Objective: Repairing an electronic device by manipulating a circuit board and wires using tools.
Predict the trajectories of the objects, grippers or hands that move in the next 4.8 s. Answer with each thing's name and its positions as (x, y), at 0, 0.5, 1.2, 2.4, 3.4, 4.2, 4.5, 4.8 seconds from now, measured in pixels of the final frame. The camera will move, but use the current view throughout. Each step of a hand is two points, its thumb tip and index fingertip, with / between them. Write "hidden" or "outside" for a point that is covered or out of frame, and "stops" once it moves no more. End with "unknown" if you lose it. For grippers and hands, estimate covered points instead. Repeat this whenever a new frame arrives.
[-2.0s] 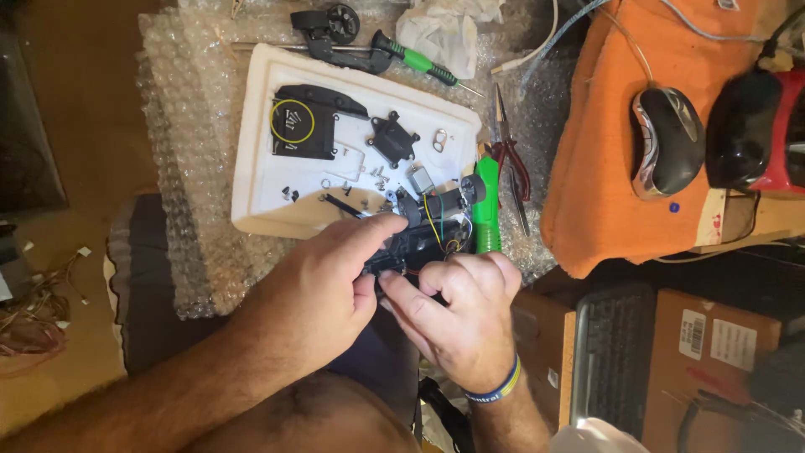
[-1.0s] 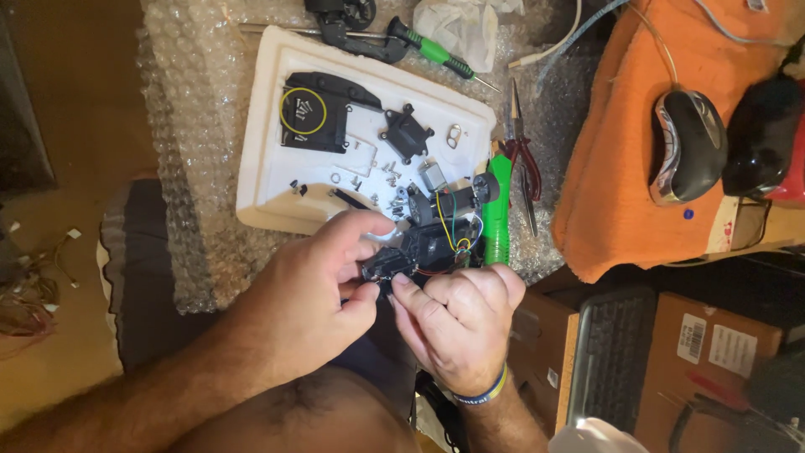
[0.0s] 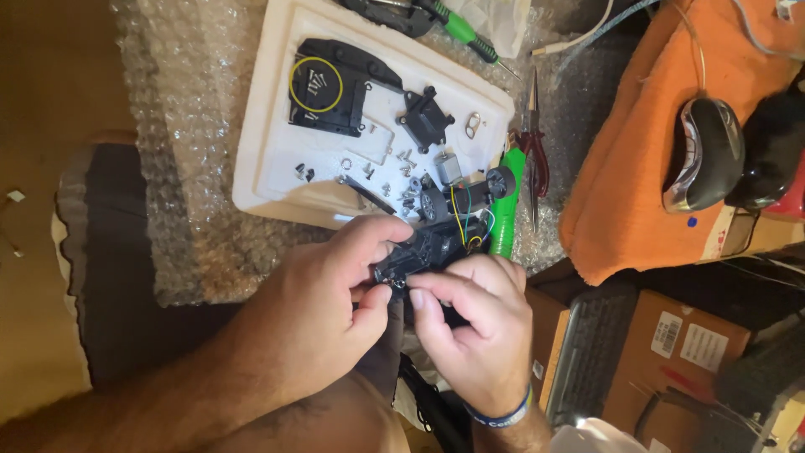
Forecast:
black toy car chassis with circuit board and wires: (425, 254) (424, 252) (418, 258) (396, 265) (396, 261) (396, 259) (412, 259) (421, 256)
left hand: (366, 292)/(405, 232) (368, 295)/(406, 234) (363, 293)/(406, 244) (357, 271)/(393, 238) (355, 274)/(395, 239) (367, 265)/(394, 231) stops
right hand: (418, 288)/(412, 283) (407, 284)/(430, 282) (408, 279)/(441, 285) (394, 269)/(426, 261) (393, 267)/(428, 263) (398, 262)/(429, 261) (434, 292)/(437, 272) (399, 294)/(412, 267)

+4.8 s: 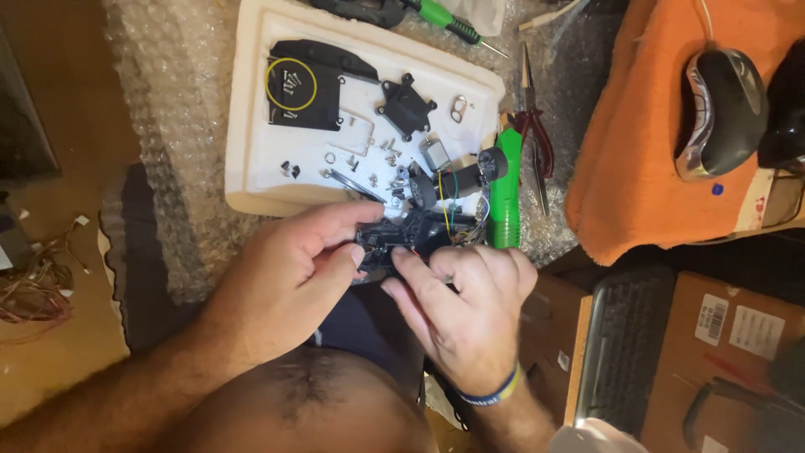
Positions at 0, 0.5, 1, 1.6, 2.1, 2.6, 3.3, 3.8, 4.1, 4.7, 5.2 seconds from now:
black toy car chassis with circuit board and wires: (407, 242) (408, 244) (416, 245) (402, 263) (399, 263) (402, 259) (408, 250) (402, 252) (395, 254) (411, 250) (404, 248)
left hand: (353, 252)/(384, 210) (354, 257)/(380, 212) (366, 263)/(385, 227) (360, 259)/(379, 231) (361, 259)/(377, 237) (358, 255)/(380, 238) (355, 250)/(378, 231) (352, 247)/(375, 234) (353, 247)/(372, 236) (353, 247)/(372, 232) (352, 248)/(375, 230)
right hand: (388, 281)/(398, 253) (382, 270)/(391, 256) (390, 281)/(395, 267) (374, 298)/(404, 245) (375, 294)/(405, 244) (386, 289)/(414, 260) (394, 297)/(421, 281) (396, 294)/(421, 275) (368, 302)/(383, 287) (469, 310)/(488, 293) (382, 284)/(386, 261)

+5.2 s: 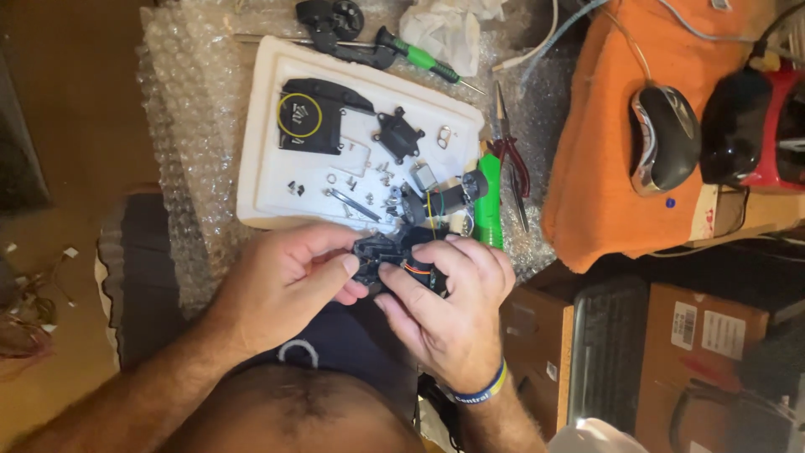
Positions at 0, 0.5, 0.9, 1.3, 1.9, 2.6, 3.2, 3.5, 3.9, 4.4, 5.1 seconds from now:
small silver DC motor: (424, 176) (424, 176) (424, 176) (424, 176) (424, 176) (418, 167) (457, 189) (478, 251) (447, 280) (418, 278) (393, 266)
left hand: (352, 262)/(373, 246) (349, 259)/(369, 254) (350, 259)/(371, 250) (349, 261)/(362, 255) (350, 264)/(363, 255) (352, 260)/(371, 252) (351, 261)/(371, 249) (353, 261)/(369, 256) stops
right hand: (381, 294)/(384, 272) (373, 289)/(380, 270) (382, 298)/(389, 267) (511, 281)/(521, 262) (491, 296)/(496, 280) (400, 174)/(437, 169) (457, 196)/(460, 160) (476, 269)/(481, 241) (449, 302)/(457, 265) (396, 304)/(420, 267) (386, 275)/(401, 281)

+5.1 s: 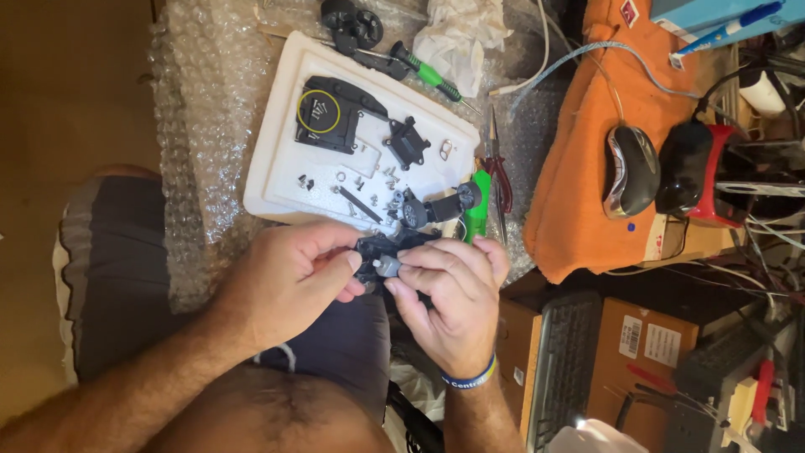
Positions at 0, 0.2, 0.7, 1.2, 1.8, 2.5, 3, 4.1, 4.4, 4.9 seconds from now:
black toy car chassis with circuit board and wires: (392, 255) (390, 255) (393, 252) (399, 253) (410, 250) (428, 266) (433, 265) (445, 251) stops
small silver DC motor: (389, 267) (388, 267) (386, 267) (391, 271) (399, 268) (428, 270) (427, 265) stops
left hand: (354, 257)/(370, 258) (354, 258)/(367, 260) (357, 264)/(374, 265) (366, 268)/(385, 267) (380, 266)/(390, 267) (396, 284)/(414, 269) (412, 289)/(427, 254) (425, 279)/(419, 240) (430, 273)/(426, 239) (420, 272)/(422, 239)
right hand: (389, 274)/(403, 280) (389, 276)/(399, 271) (393, 273)/(393, 258) (383, 280)/(399, 263) (402, 279)/(412, 257) (429, 288)/(434, 257) (430, 280)/(437, 253) (445, 270)/(442, 226) (455, 264)/(445, 223) (446, 262)/(436, 207)

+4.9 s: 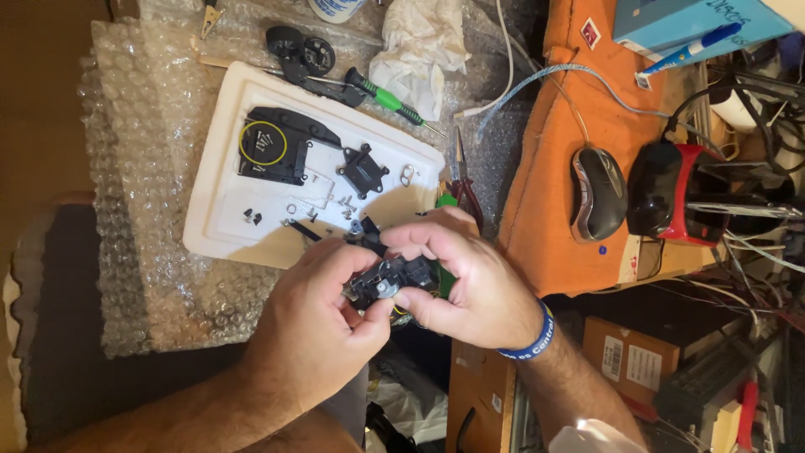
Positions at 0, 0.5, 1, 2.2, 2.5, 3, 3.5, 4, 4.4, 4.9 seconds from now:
black toy car chassis with circuit board and wires: (395, 279) (400, 280) (406, 283) (413, 294) (414, 296) (410, 291) (405, 293) (398, 284) (392, 289) (387, 295)
small silver DC motor: (386, 289) (391, 288) (402, 290) (426, 298) (418, 302) (405, 296) (404, 290) (400, 282) (387, 279) (380, 285)
left hand: (375, 304)/(375, 270) (379, 305)/(381, 271) (399, 307)/(392, 267) (410, 323)/(415, 286) (395, 320)/(398, 289) (383, 308)/(383, 288) (383, 307)/(382, 280) (379, 298)/(375, 272) (357, 285)/(357, 263) (351, 285)/(352, 262)
right hand: (398, 295)/(389, 237) (404, 295)/(395, 250) (413, 295)/(406, 246) (442, 301)/(433, 251) (429, 305)/(429, 260) (419, 301)/(420, 256) (420, 268)/(416, 252) (408, 256)/(405, 236) (414, 262)/(399, 237) (405, 273)/(385, 245)

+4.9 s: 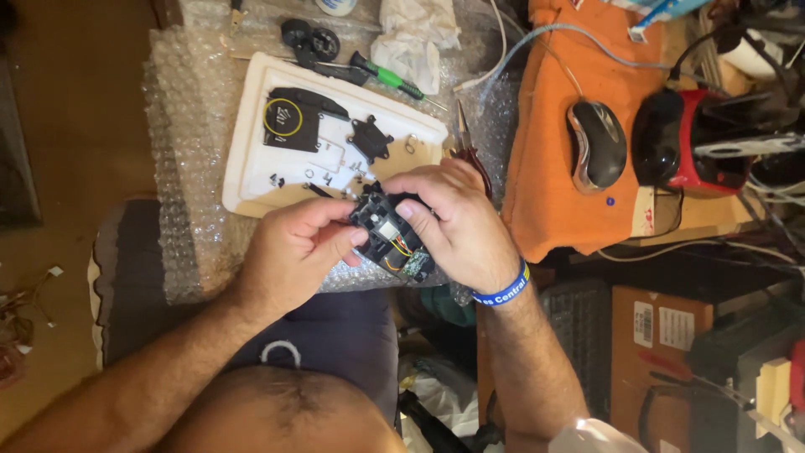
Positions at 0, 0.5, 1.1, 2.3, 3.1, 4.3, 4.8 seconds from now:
black toy car chassis with circuit board and wires: (392, 238) (382, 233) (376, 225) (381, 222) (379, 222) (382, 226) (380, 231)
right hand: (401, 206)/(386, 190) (377, 229)/(380, 184) (370, 225)/(377, 185) (396, 255)/(414, 218) (370, 255)/(395, 212) (422, 194)/(428, 165) (432, 225)/(434, 202)

